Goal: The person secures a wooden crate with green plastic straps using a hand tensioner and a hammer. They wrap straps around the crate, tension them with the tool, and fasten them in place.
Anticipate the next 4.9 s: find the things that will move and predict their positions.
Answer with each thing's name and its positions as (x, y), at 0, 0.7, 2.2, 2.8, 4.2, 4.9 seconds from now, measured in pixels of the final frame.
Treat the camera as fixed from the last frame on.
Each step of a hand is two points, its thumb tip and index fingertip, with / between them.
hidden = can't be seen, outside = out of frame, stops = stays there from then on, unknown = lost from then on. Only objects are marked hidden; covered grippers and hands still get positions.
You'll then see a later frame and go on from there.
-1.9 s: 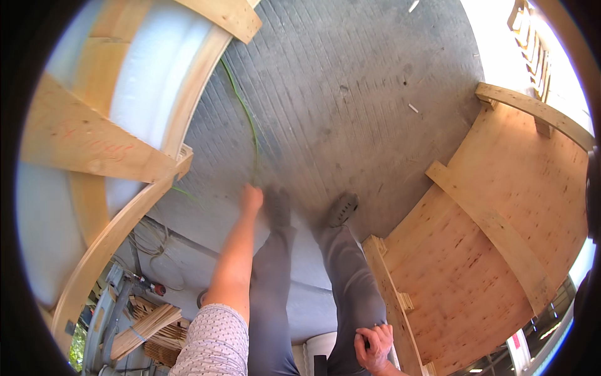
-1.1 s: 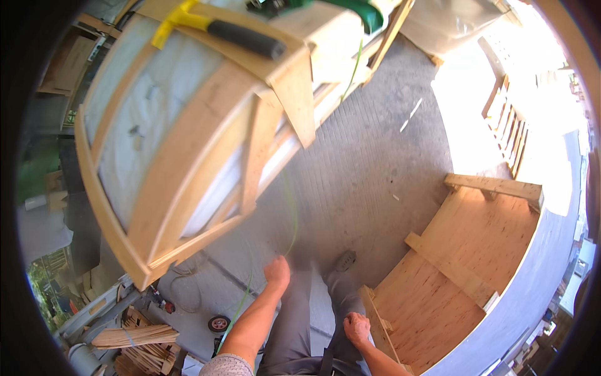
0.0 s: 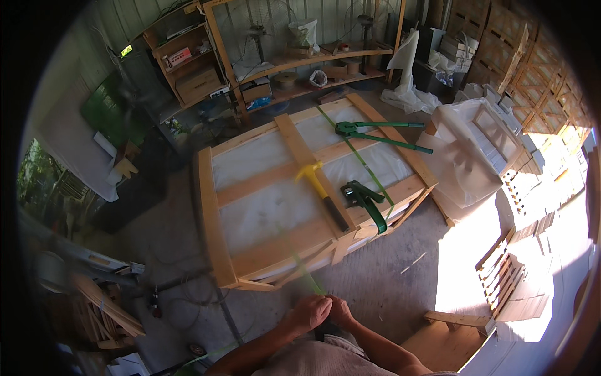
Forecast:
long green plastic strap: (311, 280) (257, 220) (274, 219) (271, 216) (282, 263) (284, 249)
green strap tensioner: (364, 200) (364, 200) (355, 183) (357, 186) (308, 245) (308, 248)
left hand: (326, 305)/(324, 303) (273, 247)/(282, 253) (284, 256)/(294, 259) (286, 250)/(295, 254) (288, 265)/(291, 268) (304, 261)/(308, 266)
right hand: (325, 308)/(323, 304) (309, 267)/(308, 264) (356, 188)/(361, 188) (358, 195)/(363, 199) (316, 261)/(320, 260) (315, 264)/(320, 263)

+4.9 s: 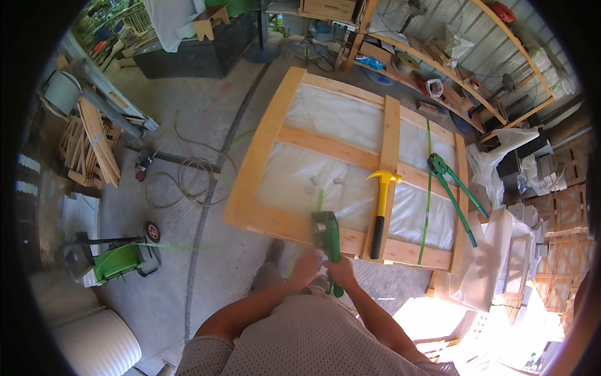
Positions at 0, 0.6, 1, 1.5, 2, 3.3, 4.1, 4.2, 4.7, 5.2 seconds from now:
long green plastic strap: (317, 243) (309, 239) (308, 238) (303, 259) (223, 176) (223, 176) (223, 176) (223, 176) (233, 197) (237, 208)
green strap tensioner: (331, 244) (316, 237) (317, 235) stops
left hand: (317, 252)/(316, 256) (307, 245)/(314, 250) (306, 248)/(309, 252) (274, 268)/(275, 273) (208, 278)/(210, 283) (176, 245)/(180, 248) (190, 191)/(191, 195) (203, 187)/(203, 191) (234, 191)/(233, 196) (234, 201)/(234, 206)
right hand: (325, 262)/(328, 263) (309, 251)/(310, 258) (307, 249)/(306, 256) (311, 246)/(310, 253) (318, 247)/(319, 251) (253, 189)/(261, 178) (256, 173)/(269, 166) (257, 174)/(271, 168) (255, 177)/(274, 177) (253, 178)/(269, 169)

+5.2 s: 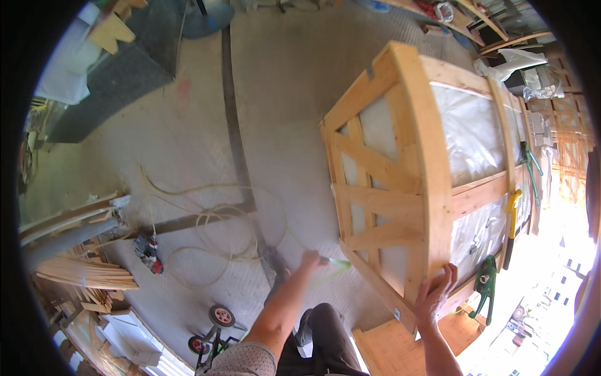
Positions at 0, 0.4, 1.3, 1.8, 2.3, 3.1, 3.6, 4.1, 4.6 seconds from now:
long green plastic strap: (336, 263) (363, 282) (382, 217) (396, 131) (377, 80) (410, 24) (435, 15) (475, 11) (524, 57)
left hand: (315, 248)/(318, 253) (347, 260)/(351, 267) (371, 200)/(370, 211) (370, 93)/(367, 107) (348, 55)/(343, 63) (374, 43)/(374, 43) (397, 38)/(395, 37) (439, 31)/(434, 33) (501, 68)/(504, 73)
right hand: (428, 282)/(449, 266) (422, 278)/(446, 264) (430, 263)/(444, 246) (390, 208)/(377, 228) (388, 186)/(367, 204) (440, 66)/(431, 78) (455, 53)/(449, 61) (492, 62)/(487, 67) (550, 141)/(545, 142)

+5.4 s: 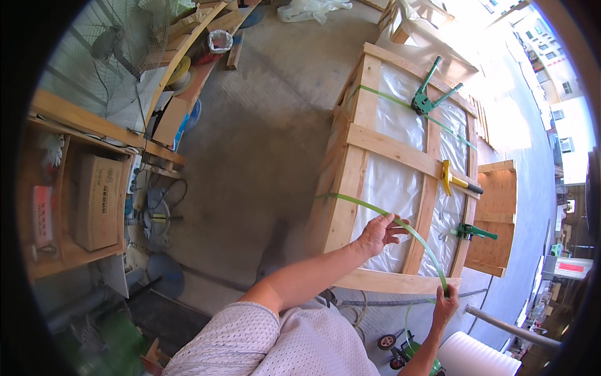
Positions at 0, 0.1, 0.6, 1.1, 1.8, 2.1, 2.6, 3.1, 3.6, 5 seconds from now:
long green plastic strap: (410, 230) (411, 226) (433, 250) (443, 278) (456, 271) (458, 282) (462, 271) (475, 254) (492, 238) (464, 252)
left hand: (392, 214)/(398, 218) (393, 212)/(400, 215) (385, 199)/(389, 201) (370, 196)/(374, 195) (383, 209)/(386, 209) (409, 227)/(409, 225) (428, 233)/(427, 230) (429, 235)/(432, 233) (447, 232)/(450, 228) (451, 245)/(453, 245)
right hand: (441, 289)/(445, 287) (443, 292)/(446, 289) (452, 326)/(456, 325) (468, 323)/(467, 323) (484, 301)/(484, 300) (479, 307)/(477, 307) (477, 300)/(471, 307) (497, 280)/(494, 289) (521, 236)/(519, 244) (490, 224)/(487, 221)

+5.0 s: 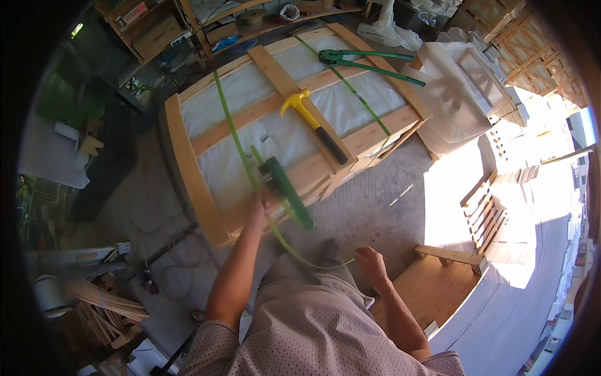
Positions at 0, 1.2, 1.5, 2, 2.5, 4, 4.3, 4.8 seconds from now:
long green plastic strap: (272, 226) (250, 198) (253, 191) (256, 166) (256, 165) (250, 169) stops
left hand: (258, 188)/(264, 198) (267, 203)/(272, 208) (270, 198)/(278, 206) (278, 197)/(287, 200) (283, 195)/(289, 201) (278, 199)/(268, 190) (282, 196)/(273, 186) (279, 194)/(276, 186)
right hand: (357, 257)/(358, 253) (288, 194)/(301, 192) (289, 192)/(302, 192) (284, 194)/(293, 196) (287, 192)/(293, 190) (286, 182)/(297, 177) (282, 180)/(293, 178) (281, 179)/(291, 177)

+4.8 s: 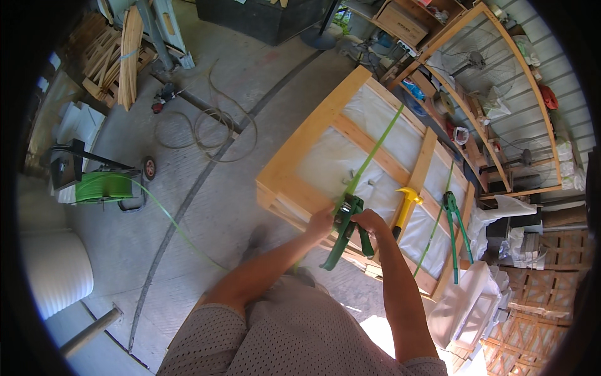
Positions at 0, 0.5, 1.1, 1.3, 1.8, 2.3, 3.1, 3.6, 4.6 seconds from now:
long green plastic strap: (352, 186) (352, 187) (355, 186) (355, 187) (355, 189) (358, 186) (365, 176) stops
left hand: (331, 218)/(334, 211) (333, 217)/(341, 212) (340, 221)/(342, 217) (338, 220)/(340, 216) (339, 238)/(336, 218) (337, 242)/(334, 221) (330, 238)/(323, 232) (338, 241)/(331, 233) (334, 243)/(325, 249)
right hand: (350, 218)/(354, 225) (352, 214)/(355, 221) (351, 211)/(353, 217) (351, 211)/(353, 217) (351, 213)/(353, 219) (343, 250)/(358, 234) (366, 207)/(367, 204) (351, 229)/(354, 225) (381, 190)/(381, 187)

